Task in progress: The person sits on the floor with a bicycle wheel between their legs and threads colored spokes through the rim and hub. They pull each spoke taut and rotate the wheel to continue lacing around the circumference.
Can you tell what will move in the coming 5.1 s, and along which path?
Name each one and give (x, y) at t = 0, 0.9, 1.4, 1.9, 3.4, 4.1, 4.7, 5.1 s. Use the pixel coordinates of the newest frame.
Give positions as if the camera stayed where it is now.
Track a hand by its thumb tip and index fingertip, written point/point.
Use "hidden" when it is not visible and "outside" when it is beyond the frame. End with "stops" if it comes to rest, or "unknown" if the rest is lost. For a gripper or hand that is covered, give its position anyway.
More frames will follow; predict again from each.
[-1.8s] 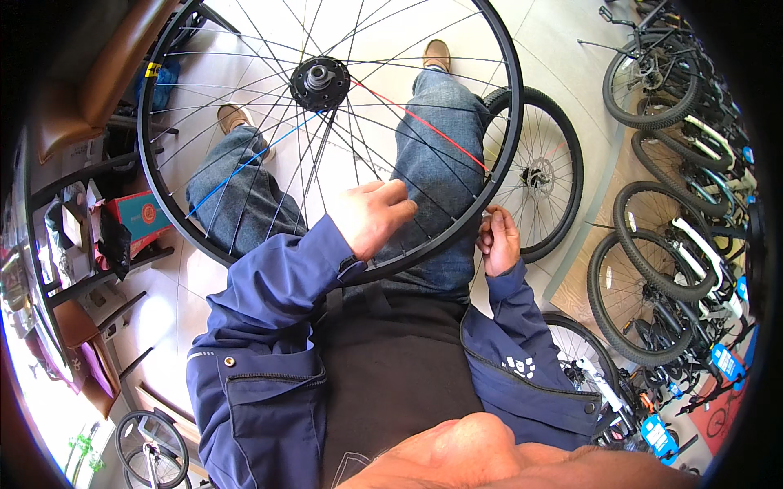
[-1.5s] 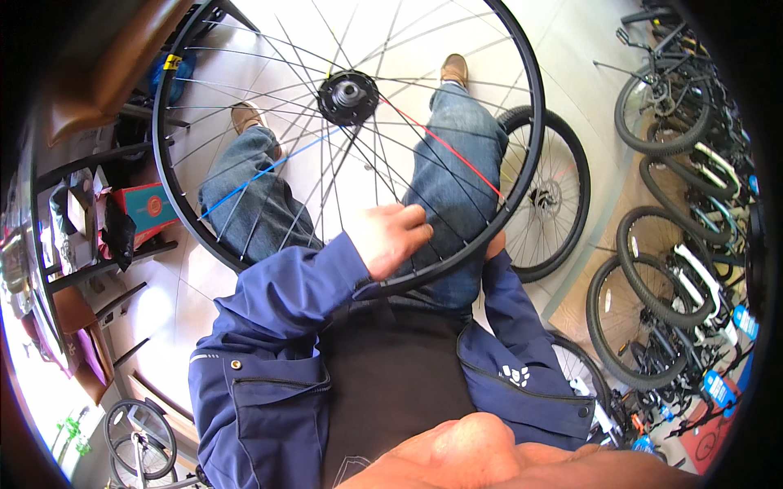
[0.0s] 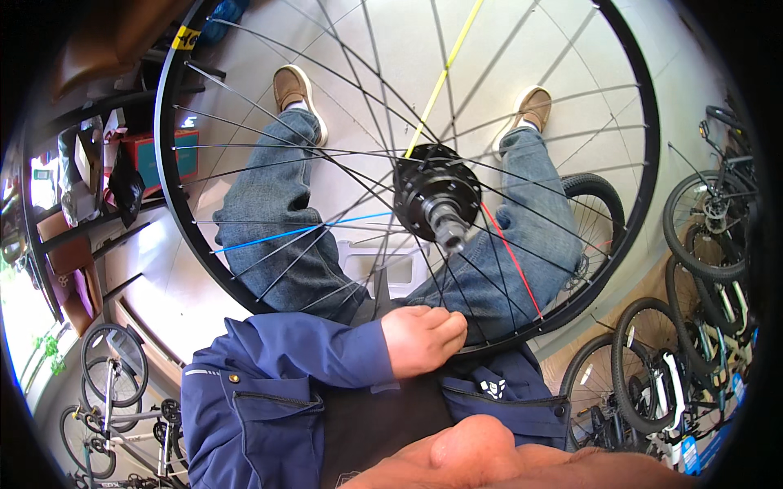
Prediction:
black bicycle wheel with colored spokes: (434, 189) (432, 168) (433, 167) (430, 174) (430, 176) (426, 159) (421, 147) (419, 148)
thin spoke nipple insertion tool: hidden (512, 317) (499, 348) (484, 380) (493, 347) (469, 344) stops
left hand: (441, 347)/(463, 328) (463, 330)/(485, 319) (460, 319)/(469, 313) (458, 320)/(466, 314) (454, 320)/(464, 316) (446, 323)/(452, 317) (445, 311)/(450, 306) (445, 311)/(448, 306)
right hand: (457, 208)/(459, 210) (500, 317)/(498, 311) (510, 340)/(498, 327) (509, 384)/(493, 366) (497, 343)/(505, 351) (469, 352)/(472, 351) (465, 341)/(469, 342) (465, 341)/(469, 341)

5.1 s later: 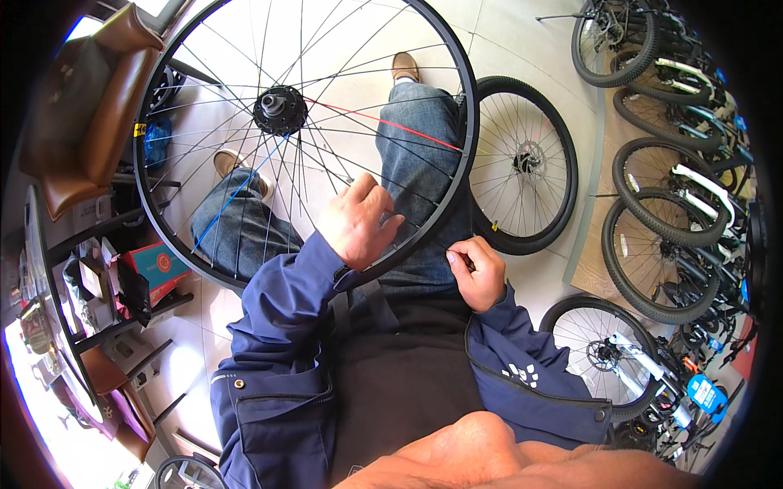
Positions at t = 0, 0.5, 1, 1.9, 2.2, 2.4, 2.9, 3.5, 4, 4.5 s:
black bicycle wheel with colored spokes: (281, 110) (280, 110) (279, 110) (284, 108) (287, 105) (294, 103) (299, 102) (298, 101) (293, 102) (292, 106)
thin spoke nipple insertion tool: (453, 253) (453, 250) (450, 247) (445, 247) (448, 245) (451, 241) (452, 236) (451, 231) (443, 236) (443, 235)
right hand: (450, 254)/(454, 252) (451, 250)/(456, 247) (450, 248)/(454, 246) (445, 247)/(450, 245) (448, 248)/(454, 244) (450, 244)/(454, 241) (449, 239)/(452, 234) (450, 233)/(452, 231) (444, 239)/(449, 235) (443, 239)/(446, 237)

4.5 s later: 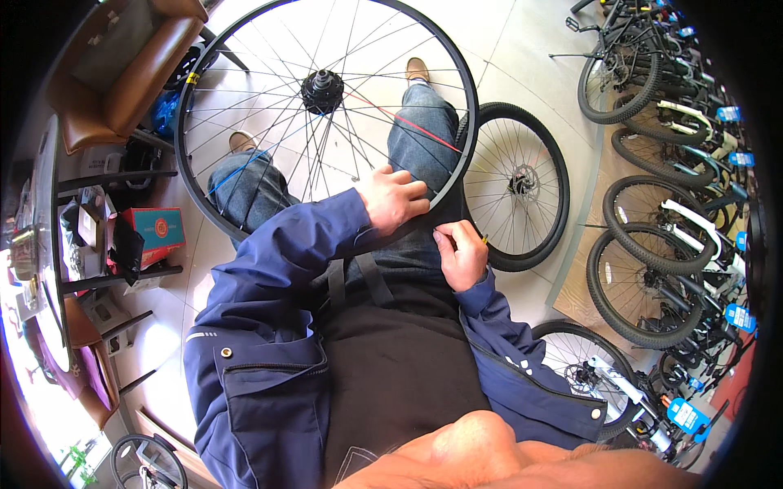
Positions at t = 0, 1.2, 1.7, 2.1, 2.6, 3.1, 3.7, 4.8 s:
black bicycle wheel with colored spokes: (323, 93) (319, 76) stops
thin spoke nipple insertion tool: (438, 230) (449, 214) (447, 212) (448, 212) (447, 212) (447, 210) hidden (459, 210)
left hand: (405, 218)/(419, 209) (415, 196)/(427, 188) stops
right hand: (438, 233)/(441, 232) (450, 220)/(455, 216) stops

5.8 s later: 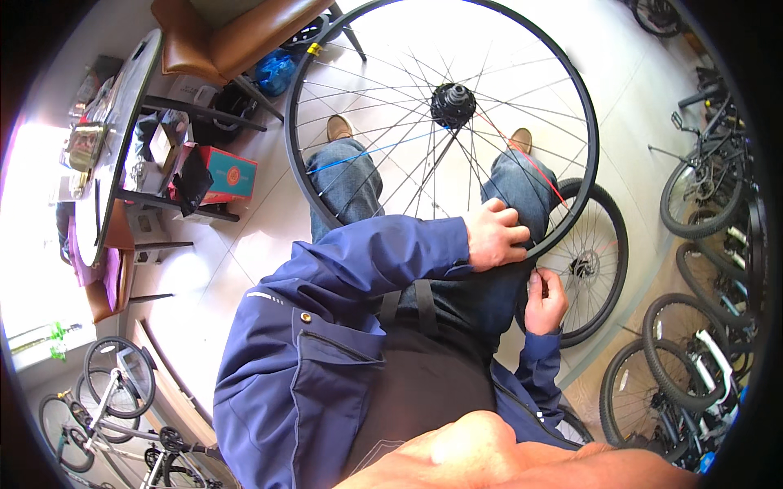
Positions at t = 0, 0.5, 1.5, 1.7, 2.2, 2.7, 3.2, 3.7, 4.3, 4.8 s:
black bicycle wheel with colored spokes: (453, 106) (456, 107) (468, 110) (470, 112) (475, 114) (472, 115) (470, 115) (477, 131) (484, 146) (476, 139)
thin spoke nipple insertion tool: (538, 273) (574, 255) (570, 207) (568, 206) hidden hidden hidden hidden (596, 242) (599, 234)
left hand: (502, 260)/(513, 254) (507, 260)/(519, 253) (521, 264)/(523, 257) (521, 264)/(523, 257) (521, 267)/(525, 259) (520, 267)/(524, 259) (524, 264)/(528, 254) (376, 167)/(370, 155) (375, 175)/(392, 144) (376, 169)/(387, 137)
right hand: (536, 274)/(537, 272) (570, 257)/(570, 255) (565, 209)/(566, 208) (563, 209)/(565, 208) (580, 203)/(594, 204) (576, 204)/(578, 197) (575, 204)/(578, 198) (577, 213)/(580, 204) stops

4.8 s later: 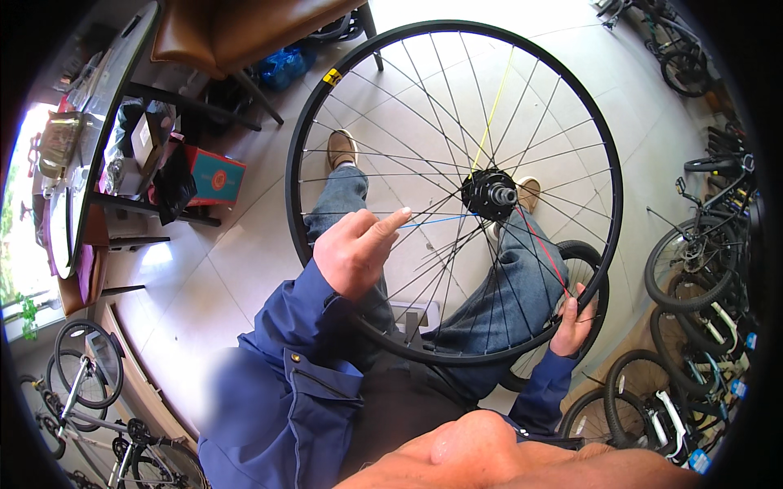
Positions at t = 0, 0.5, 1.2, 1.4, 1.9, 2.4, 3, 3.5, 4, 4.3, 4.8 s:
black bicycle wheel with colored spokes: (488, 194) (480, 180) (477, 174) (477, 174) (478, 180) (470, 159) (471, 185) (476, 203) stops
thin spoke nipple insertion tool: (587, 317) (578, 310) (578, 304) (578, 304) (580, 307) (552, 333) (544, 328) hidden hidden hidden hidden
left hand: (387, 237)/(408, 211) (380, 205)/(388, 187) (398, 192)/(386, 145) (409, 206)/(400, 155) (454, 186)/(433, 181) (462, 135)/(412, 137) (466, 157)/(422, 151) (471, 169)/(429, 164) stops
right hand: (571, 298)/(577, 283) (569, 289)/(572, 275) (568, 284)/(570, 270) (571, 284)/(570, 270) (570, 287)/(571, 274) (545, 329)/(543, 311) (536, 322)/(531, 316) (490, 249)/(473, 225) (469, 249)/(463, 231) stops

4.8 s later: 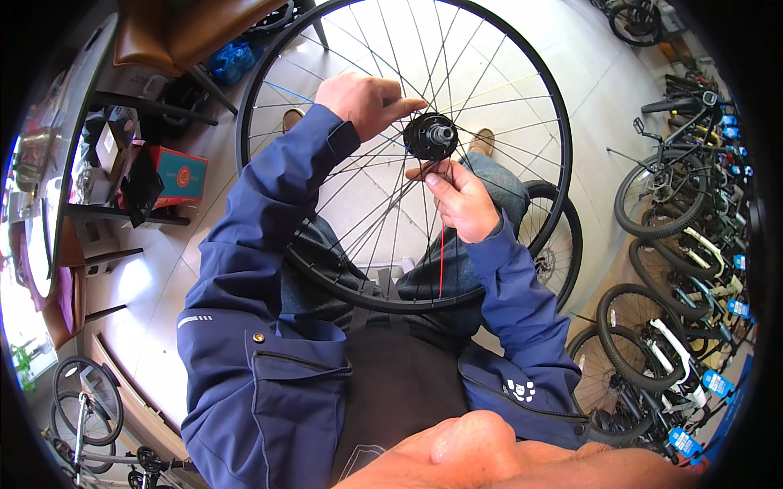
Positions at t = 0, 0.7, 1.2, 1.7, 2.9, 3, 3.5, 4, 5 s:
black bicycle wheel with colored spokes: (429, 137) (430, 139) (425, 138) (426, 140) (422, 137) (421, 137) (421, 141) (421, 144) (462, 205)
left hand: (421, 107)/(381, 109) (413, 110)/(389, 106) (379, 234)/(376, 217) (402, 264)/(408, 247) (371, 229)/(371, 205) (369, 227)/(374, 207) (438, 263)/(454, 250) (433, 274)/(454, 264) (466, 314)/(477, 304)
right hand: (428, 178)/(418, 169) (424, 180)/(422, 172) (417, 182)/(414, 174) (437, 229)/(438, 223) (457, 268)/(453, 266) (458, 267)/(453, 265) (457, 270)/(452, 263) (529, 263)/(512, 262) (426, 257)/(428, 258)

